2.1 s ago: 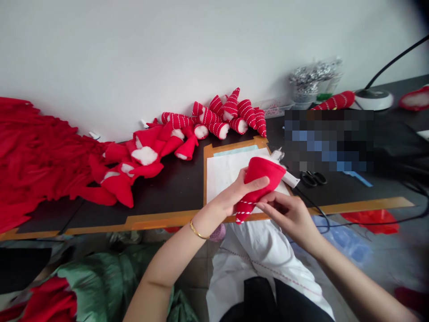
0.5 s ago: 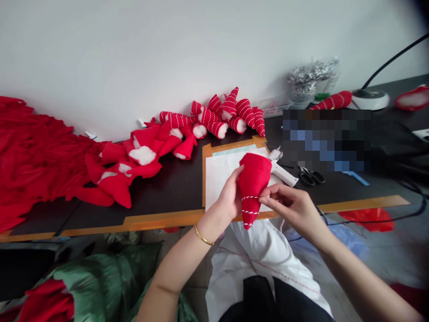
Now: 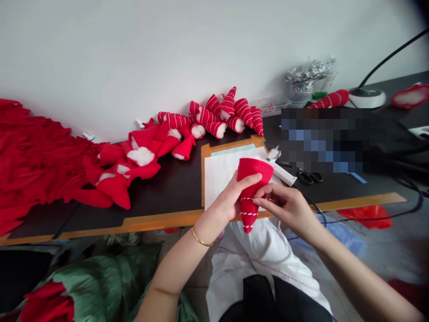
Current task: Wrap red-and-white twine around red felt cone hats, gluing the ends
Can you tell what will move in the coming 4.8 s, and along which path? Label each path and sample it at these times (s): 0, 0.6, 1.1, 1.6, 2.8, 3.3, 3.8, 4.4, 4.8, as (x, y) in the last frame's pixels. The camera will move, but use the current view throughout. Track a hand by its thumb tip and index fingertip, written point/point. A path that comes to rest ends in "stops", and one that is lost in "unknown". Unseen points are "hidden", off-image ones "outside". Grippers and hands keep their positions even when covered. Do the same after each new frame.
red-and-white twine: (254, 199) (257, 196) (259, 196) (258, 195) (265, 191) (264, 189) (267, 186) (268, 187) (271, 187)
left hand: (260, 177)/(260, 178) (245, 166)/(256, 172) (254, 173)/(258, 182) (248, 166)/(257, 172) (251, 169)/(260, 174) (255, 179)/(256, 183) (255, 175)/(255, 171) (256, 173)/(255, 169) (249, 168)/(258, 167)
right hand: (254, 200)/(256, 203) (256, 196)/(260, 199) (259, 198)/(262, 201) (257, 196)/(260, 199) (264, 191)/(268, 192) (264, 190)/(267, 191) (264, 197)/(266, 184) (258, 214)/(256, 178) (263, 196)/(261, 174)

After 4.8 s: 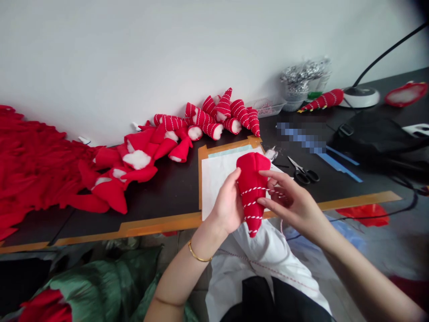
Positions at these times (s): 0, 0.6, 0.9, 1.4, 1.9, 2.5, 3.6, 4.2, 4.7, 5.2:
red felt cone hat: (253, 189) (246, 185) (247, 188) (251, 191) (253, 194) (259, 205) (247, 180) (240, 182) (239, 190) (242, 191)
red-and-white twine: (267, 190) (262, 193) (263, 195) (265, 190) (264, 194) (257, 186) (259, 198) (252, 204) (254, 211) (245, 208)
left hand: (245, 170)/(253, 169) (253, 170)/(251, 173) (256, 171)/(253, 174) (257, 175)/(258, 167) (248, 176)/(250, 177) (272, 219)/(270, 193) (249, 185)/(247, 189) (250, 188)/(238, 179) (242, 173)/(234, 165) unknown
right hand: (258, 198)/(257, 176) (255, 229)/(251, 182) (258, 222)/(252, 180) (258, 202)/(256, 173) (262, 194)/(268, 201) (261, 185)/(264, 190) (267, 199)/(271, 191) (241, 210)/(244, 210) (245, 214)/(244, 213) (245, 199)/(242, 204)

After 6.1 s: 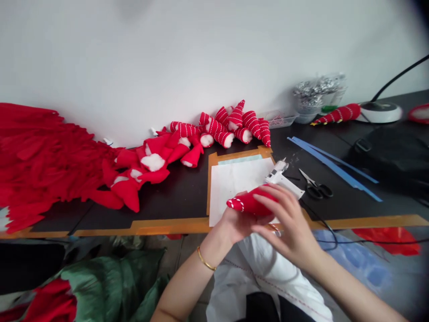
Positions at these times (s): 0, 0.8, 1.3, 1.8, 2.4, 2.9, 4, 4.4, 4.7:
red felt cone hat: (255, 202) (258, 211) (256, 213) (239, 239) (244, 212) (252, 198) (248, 202) (256, 199) (254, 198)
red-and-white twine: (239, 205) (267, 202) (264, 203) (272, 204) (273, 182) (253, 189) (253, 194) (251, 194) (245, 196)
left hand: (251, 189)/(265, 193) (277, 229)/(265, 194) (264, 221)/(260, 201) (226, 243)/(263, 237) (249, 211)/(247, 200) (250, 202)/(248, 190) (253, 190)/(244, 192) (246, 195)/(242, 179) (242, 194)/(236, 184)
right hand: (262, 216)/(257, 198) (266, 190)/(257, 193) (262, 180)/(261, 189) (271, 193)/(255, 204) (276, 192)/(274, 196) (252, 195)/(252, 206) (253, 201)/(252, 214) (250, 202)/(249, 212) (247, 204)/(245, 212)

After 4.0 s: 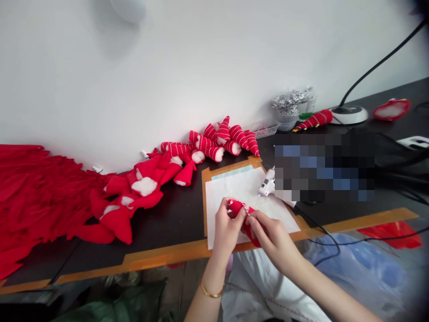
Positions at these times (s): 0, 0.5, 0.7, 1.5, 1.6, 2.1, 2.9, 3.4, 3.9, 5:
red-and-white twine: (247, 210) (246, 210) (240, 212) (233, 232) (234, 236) (240, 235) (243, 237) (243, 234) (242, 238) (246, 234)
left hand: (247, 206)/(239, 208) (241, 212)/(236, 195) (237, 211)/(230, 201) (229, 231)/(227, 222) (232, 222)/(231, 214) (255, 220)/(248, 205) (235, 201)/(239, 197) (242, 206)/(245, 213) (253, 215)/(245, 199) (248, 212)/(249, 214)
right hand: (248, 218)/(249, 232) (246, 219)/(247, 229) (243, 221)/(243, 230) (237, 241)/(239, 249) (237, 241)/(239, 248) (242, 239)/(244, 247) (242, 240)/(250, 254) (243, 236)/(254, 251) (241, 238)/(255, 253) (246, 236)/(255, 249)

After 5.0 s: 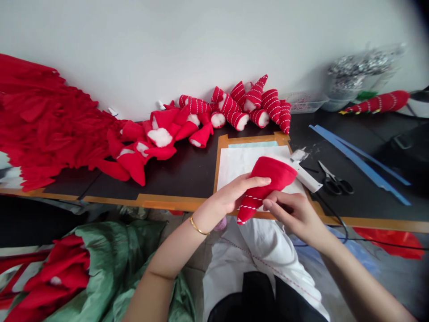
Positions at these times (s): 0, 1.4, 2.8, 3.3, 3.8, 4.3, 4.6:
red felt cone hat: (264, 184) (263, 189) (265, 191) (277, 187) (279, 187) (260, 197) (252, 199)
red-and-white twine: (263, 201) (262, 203) (273, 199) (282, 197) (273, 203) (264, 209) (262, 201)
left hand: (272, 181)/(272, 183) (279, 187)/(274, 182) (274, 179)/(275, 176) (271, 189)/(279, 214) (262, 194)/(281, 214) (277, 191)/(260, 166) (261, 177)/(260, 175)
right hand: (263, 202)/(267, 216) (263, 204)/(273, 220) (274, 187)/(269, 183) (280, 181)/(288, 194) unknown

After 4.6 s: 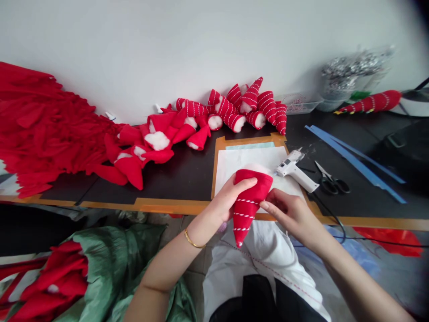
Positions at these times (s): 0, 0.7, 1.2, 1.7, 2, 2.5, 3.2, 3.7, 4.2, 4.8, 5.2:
red felt cone hat: (249, 201) (252, 198) (251, 194) (255, 193) (257, 193) (255, 191) (255, 192) (255, 194) (257, 196) (252, 193) (258, 197)
red-and-white twine: (259, 203) (260, 205) (262, 201) (268, 197) (261, 209) (266, 198) (263, 197) (268, 192) (265, 193) (270, 191) (274, 189)
left hand: (258, 179)/(257, 177) (248, 169)/(251, 179) (259, 182)/(260, 184) unknown
right hand: (258, 204)/(268, 212) (259, 205)/(266, 219) (261, 202)/(266, 215) (266, 198)/(273, 211) (263, 202)/(270, 215) (268, 198)/(273, 211) (263, 197)/(269, 210) (270, 193)/(272, 203) (266, 194)/(268, 205) (271, 191)/(273, 202) (275, 188)/(278, 200)

